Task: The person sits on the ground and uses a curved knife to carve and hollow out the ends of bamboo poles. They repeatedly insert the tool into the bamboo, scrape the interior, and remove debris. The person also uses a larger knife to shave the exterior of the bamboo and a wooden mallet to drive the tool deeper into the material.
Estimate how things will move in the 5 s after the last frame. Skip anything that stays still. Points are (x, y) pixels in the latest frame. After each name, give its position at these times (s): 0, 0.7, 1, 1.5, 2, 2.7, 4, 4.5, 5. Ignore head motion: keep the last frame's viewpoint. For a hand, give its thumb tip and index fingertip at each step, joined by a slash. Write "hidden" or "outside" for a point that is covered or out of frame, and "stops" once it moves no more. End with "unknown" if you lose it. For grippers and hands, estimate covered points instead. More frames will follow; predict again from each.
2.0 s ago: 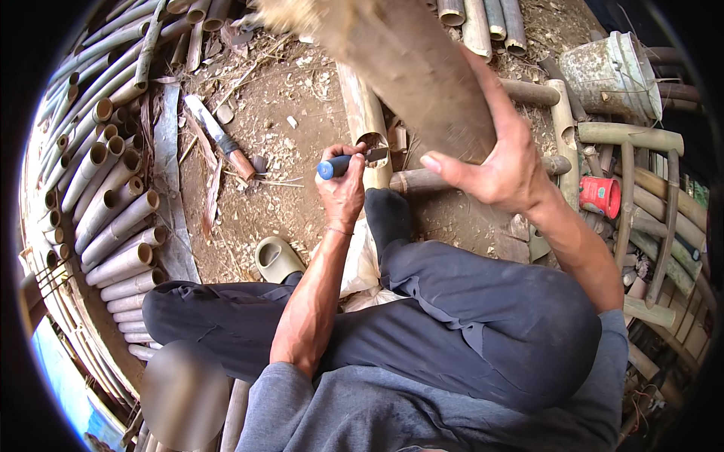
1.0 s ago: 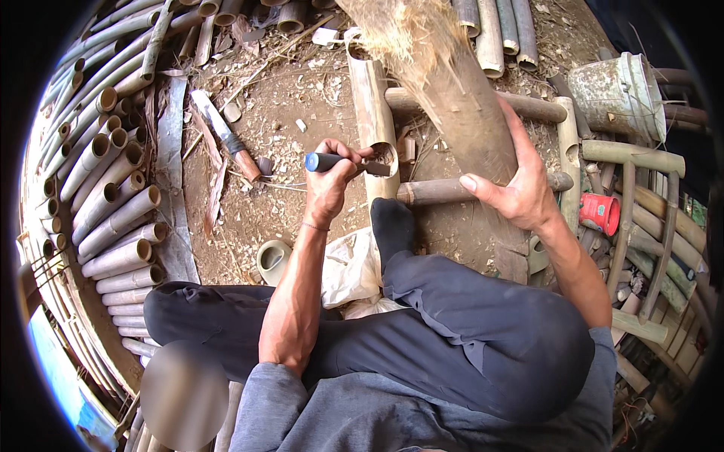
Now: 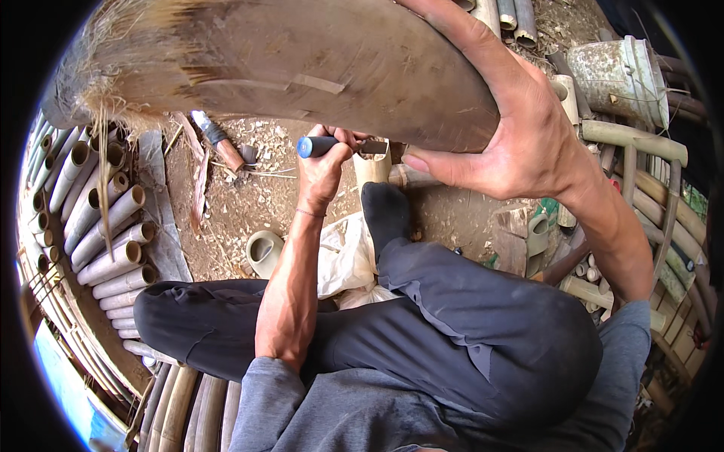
frayed wooden log mallet: (317, 68) (310, 125) (367, 119) (441, 112) (489, 94) (397, 106) (449, 133) (488, 138) (511, 161)
blue-handled chisel: (339, 147) (376, 141) (390, 139) (412, 136) (339, 111) hidden (392, 117) (423, 120) (407, 110)
left hand: (348, 147)/(344, 146) (368, 144)/(364, 127) (385, 147)/(385, 128) (423, 167)/(429, 146) (366, 94)/(366, 108) (405, 124)/(402, 108) (395, 123)/(409, 98) (430, 140)/(427, 114) (413, 122)/(410, 95)
right hand: (419, 131)/outside (423, 153)/(341, 85) (449, 173)/(405, 89) (464, 198)/(488, 111) (484, 182)/(509, 72) (450, 191)/(465, 96) (462, 194)/(489, 134) (494, 191)/(509, 134) (517, 195)/(522, 151)

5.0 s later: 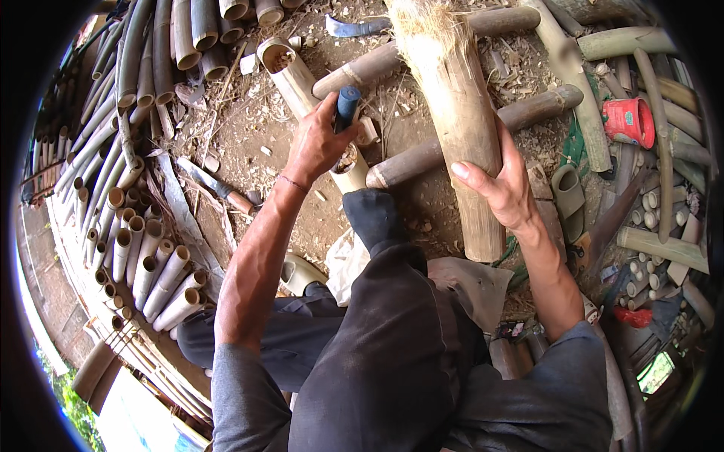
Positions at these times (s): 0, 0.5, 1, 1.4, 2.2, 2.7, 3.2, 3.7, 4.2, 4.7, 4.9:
frayed wooden log mallet: (464, 124) (374, 100) (451, 133) (480, 180) (482, 173) stops
blue-handled chisel: (345, 116) (336, 128) (369, 180) (287, 101) (264, 150) stops
long pale bamboo pole: outside outside outside outside outside (260, 17) outside hidden hidden hidden hidden
left hand: (358, 125)/(346, 99) (355, 134)/(343, 114) (375, 181)/(381, 167) (295, 113)/(279, 99) (301, 80)/(329, 81) (320, 271)/(288, 227) (323, 292)/(296, 242) (323, 184)/(295, 78) (346, 186)/(321, 105) unknown
right hand: (460, 168)/(472, 106) (397, 164)/(414, 72) (434, 186)/(476, 136) (482, 151)/(522, 128) (428, 5)/(368, 26) (321, 43)/(313, 61) outside/(232, 16) unknown

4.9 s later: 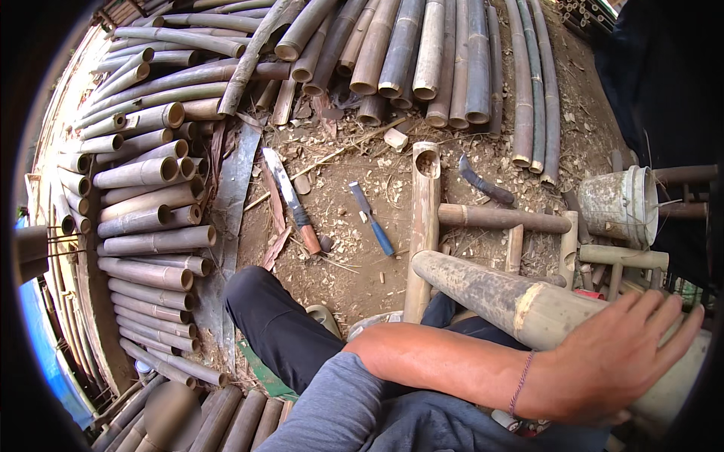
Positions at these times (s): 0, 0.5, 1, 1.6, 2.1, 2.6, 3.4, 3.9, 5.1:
blue-handled chisel: (372, 219) (372, 219) (372, 219) (367, 212) (423, 242) (475, 270) (441, 290) (487, 301) hidden
long pale bamboo pole: (600, 333) (579, 326) (613, 361) (587, 347) (552, 197) (419, 301) (428, 313) (465, 271) (566, 330)
right hand: (607, 408)/(646, 299) (619, 374)/(637, 277) (622, 385)/(648, 277) (615, 408)/(644, 327) (569, 184)/(554, 180) (464, 238)/(461, 238) (429, 268)/(427, 267) (486, 275)/(489, 272) (513, 402)/(575, 297)

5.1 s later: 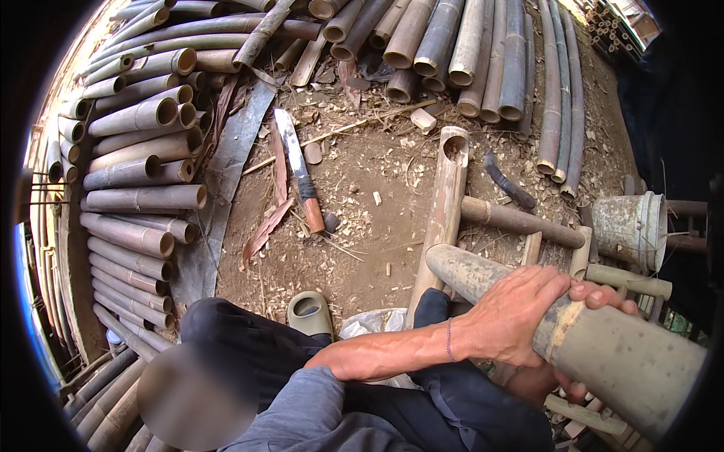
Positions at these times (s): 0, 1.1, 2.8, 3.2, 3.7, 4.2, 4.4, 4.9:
frayed wooden log mallet: (497, 324) (497, 324) (497, 324) (497, 324) (497, 324) (528, 357) (532, 387) (555, 400)
blue-handled chisel: hidden (508, 331) (508, 331) (504, 310) hidden hidden hidden hidden
long pale bamboo pole: (605, 345) (644, 305) (578, 98) stops
left hand: (542, 357)/(572, 285) (496, 365)/(518, 282) (425, 273)/(421, 252) (385, 258)/(380, 241) (330, 236)/(321, 221) (360, 228)/(353, 210) (367, 223)/(356, 214) (469, 224)/(477, 191)

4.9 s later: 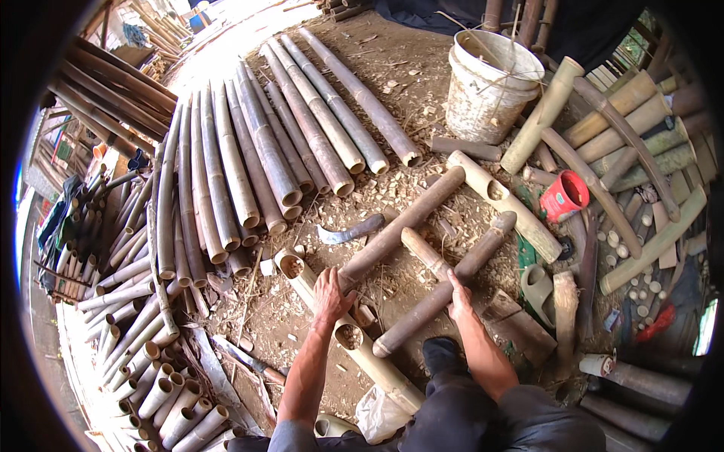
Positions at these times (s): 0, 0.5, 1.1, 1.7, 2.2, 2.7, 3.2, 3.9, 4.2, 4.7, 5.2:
bamboo frame with carved holes and brown crossbars: (427, 254) (370, 211) (314, 220) (421, 293) (433, 295) (444, 300) (440, 272) (437, 273) (444, 273) (434, 276) (415, 287)
left hand: (353, 291)/(334, 267) (289, 291)/(263, 273) (309, 291)/(311, 263) (413, 345)/(413, 332) (292, 362)/(311, 351) (289, 362)/(282, 359) (307, 345)/(317, 333) (304, 336)/(313, 326) (315, 338)/(334, 331) (312, 337)/(334, 328) (310, 345)/(339, 330)
right hand: (449, 272)/(449, 278) (422, 228)/(424, 226) (263, 129)/(258, 83) (382, 273)/(367, 267) (391, 296)/(374, 284) (391, 299)/(370, 291) (489, 317)/(508, 287) (534, 370)/(547, 359) (599, 329)/(608, 322) (601, 314)/(593, 315) (629, 267)/(644, 252)

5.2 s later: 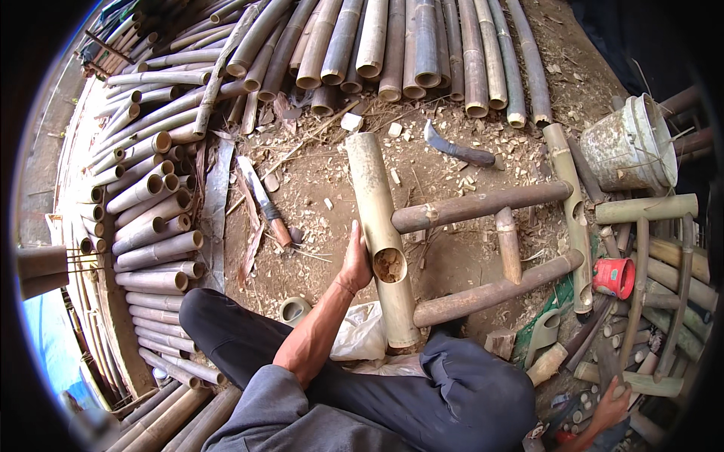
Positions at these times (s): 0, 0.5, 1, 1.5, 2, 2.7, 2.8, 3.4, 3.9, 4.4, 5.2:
short brown wood block: (609, 364) (423, 143) (417, 162) (374, 175) stops
large straight knife with wooden handle: (264, 201) (264, 201) (264, 201) (264, 201) (264, 201) (264, 201) (277, 197) (389, 136) (523, 215) (589, 269) (537, 271)
left hand: (352, 221)/(386, 225) (364, 233)/(387, 230) (397, 245)/(389, 242) (385, 246)/(382, 245) (393, 233)/(380, 228) (353, 210)/(359, 222) (325, 208)/(305, 212) (389, 231)/(377, 205) (303, 212)/(289, 220) (320, 198)/(307, 194) (382, 165)/(374, 164)
right hand: (618, 380)/(631, 381) (455, 180)/(451, 146) (434, 176)/(424, 155) (473, 227)/(489, 197) (451, 403)/(463, 394) (458, 376)/(470, 364) (479, 361)/(491, 348) (372, 192)/(378, 164) (634, 287)/(633, 279) (574, 264)/(577, 267) (514, 137)/(543, 121)

